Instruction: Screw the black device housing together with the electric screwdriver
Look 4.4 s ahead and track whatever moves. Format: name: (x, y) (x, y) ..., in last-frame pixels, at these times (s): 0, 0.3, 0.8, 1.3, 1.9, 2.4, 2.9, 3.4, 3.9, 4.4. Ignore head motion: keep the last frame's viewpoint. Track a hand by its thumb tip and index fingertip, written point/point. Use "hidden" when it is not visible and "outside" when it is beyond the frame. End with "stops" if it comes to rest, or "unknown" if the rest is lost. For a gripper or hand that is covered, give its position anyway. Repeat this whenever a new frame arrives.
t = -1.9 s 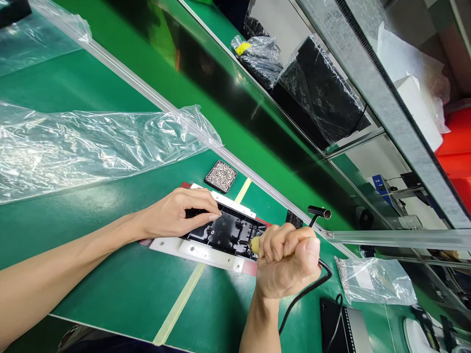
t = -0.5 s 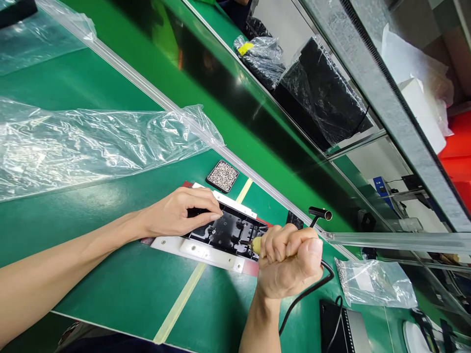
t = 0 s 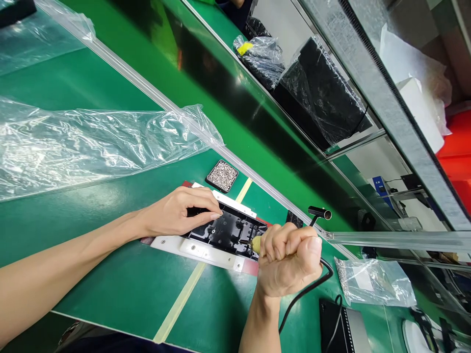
yellow corded electric screwdriver: (280, 248) (279, 248) (279, 247) (278, 247) (278, 247) (279, 247) (281, 249) (287, 251) (298, 231) (290, 227)
right hand: (314, 227)/(289, 254) (314, 228)/(288, 255) (313, 229)/(288, 255) (312, 228)/(287, 255) (310, 228)/(286, 255) (313, 229)/(289, 254) (310, 228)/(291, 257) (315, 239)/(301, 265) (345, 213)/(315, 235) (332, 209)/(305, 233)

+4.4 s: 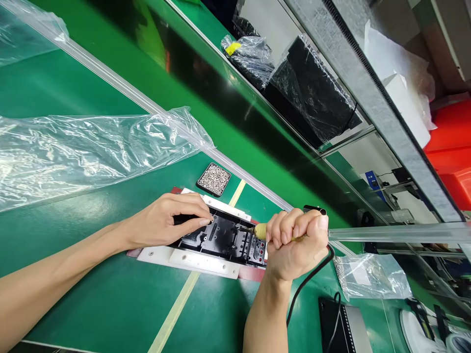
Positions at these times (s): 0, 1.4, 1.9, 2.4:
yellow corded electric screwdriver: (283, 231) (276, 224) (282, 232) (288, 231)
right hand: (323, 211)/(297, 237) (310, 200)/(288, 227) (306, 208)/(282, 228) (307, 211)/(280, 225)

